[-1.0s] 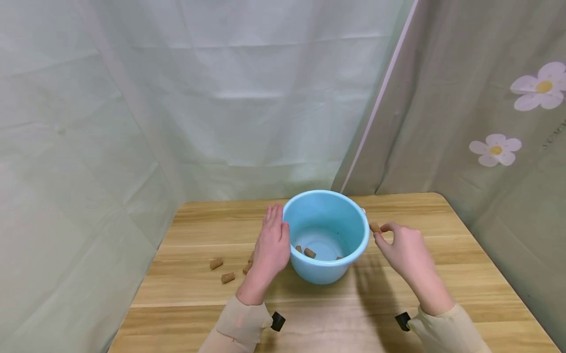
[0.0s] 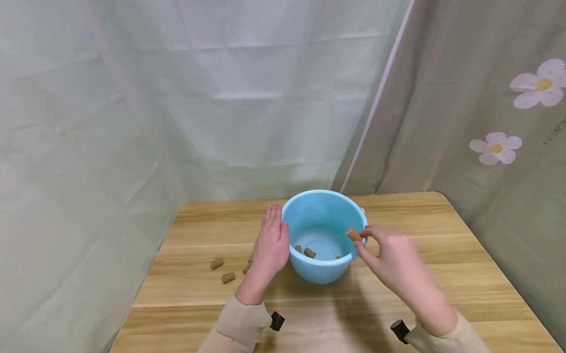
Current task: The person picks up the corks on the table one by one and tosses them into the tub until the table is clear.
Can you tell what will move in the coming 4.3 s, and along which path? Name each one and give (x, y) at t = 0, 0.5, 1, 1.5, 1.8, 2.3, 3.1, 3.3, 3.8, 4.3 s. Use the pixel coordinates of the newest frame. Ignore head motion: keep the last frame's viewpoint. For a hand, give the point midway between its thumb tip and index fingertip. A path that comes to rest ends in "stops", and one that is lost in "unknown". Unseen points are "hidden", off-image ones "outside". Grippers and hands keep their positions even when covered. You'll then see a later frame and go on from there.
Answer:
brown cork: (354, 235) (343, 242) (335, 256) hidden hidden hidden hidden hidden hidden hidden
right hand: (348, 240) (337, 248) (334, 248) (334, 246) (338, 241) (350, 218) (353, 216) stops

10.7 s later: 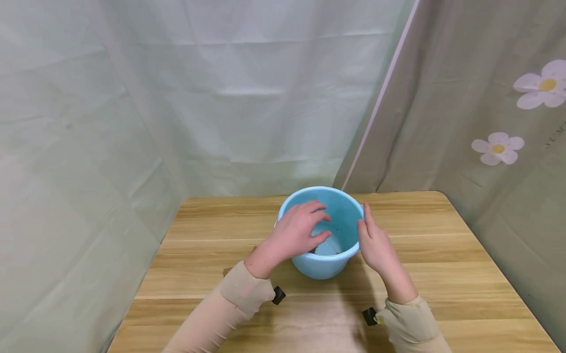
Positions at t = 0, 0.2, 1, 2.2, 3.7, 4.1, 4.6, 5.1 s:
left hand: (321, 228) (318, 228) (251, 236) (211, 273) (218, 278) (220, 278) (220, 276) (220, 271)

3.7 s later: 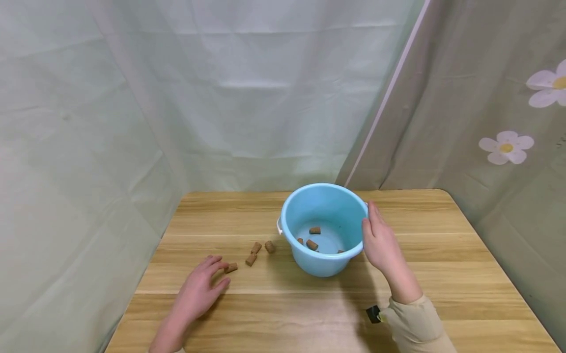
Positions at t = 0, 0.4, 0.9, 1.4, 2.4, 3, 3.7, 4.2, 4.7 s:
brown cork: (231, 268) (231, 268) (231, 268) (231, 266) (230, 265) (229, 267) (229, 265) (233, 261) (239, 254)
left hand: (219, 273) (221, 273) (220, 272) (221, 266) (218, 268) (216, 271) (216, 268) (222, 263) (228, 255)

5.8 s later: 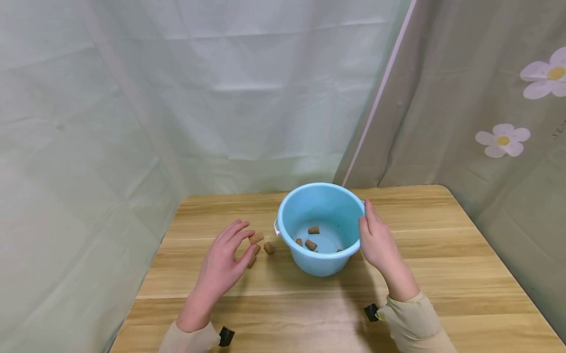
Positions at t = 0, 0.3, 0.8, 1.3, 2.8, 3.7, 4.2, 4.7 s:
brown cork: (256, 237) (263, 231) (284, 227) (302, 228) (319, 222) hidden hidden hidden
left hand: (244, 242) (252, 234) (274, 229) (289, 231) (308, 225) (300, 220) (289, 222) (273, 226)

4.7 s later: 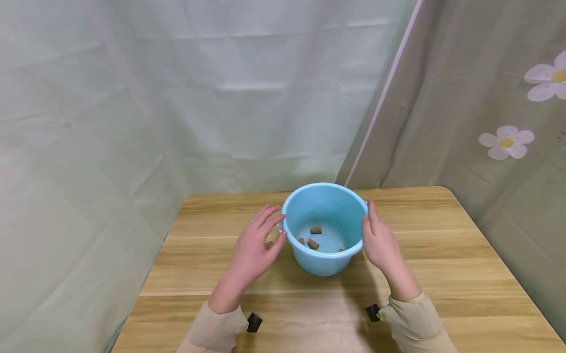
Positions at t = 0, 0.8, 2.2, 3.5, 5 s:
left hand: (276, 225) (248, 234) (231, 262) (238, 266) (239, 267)

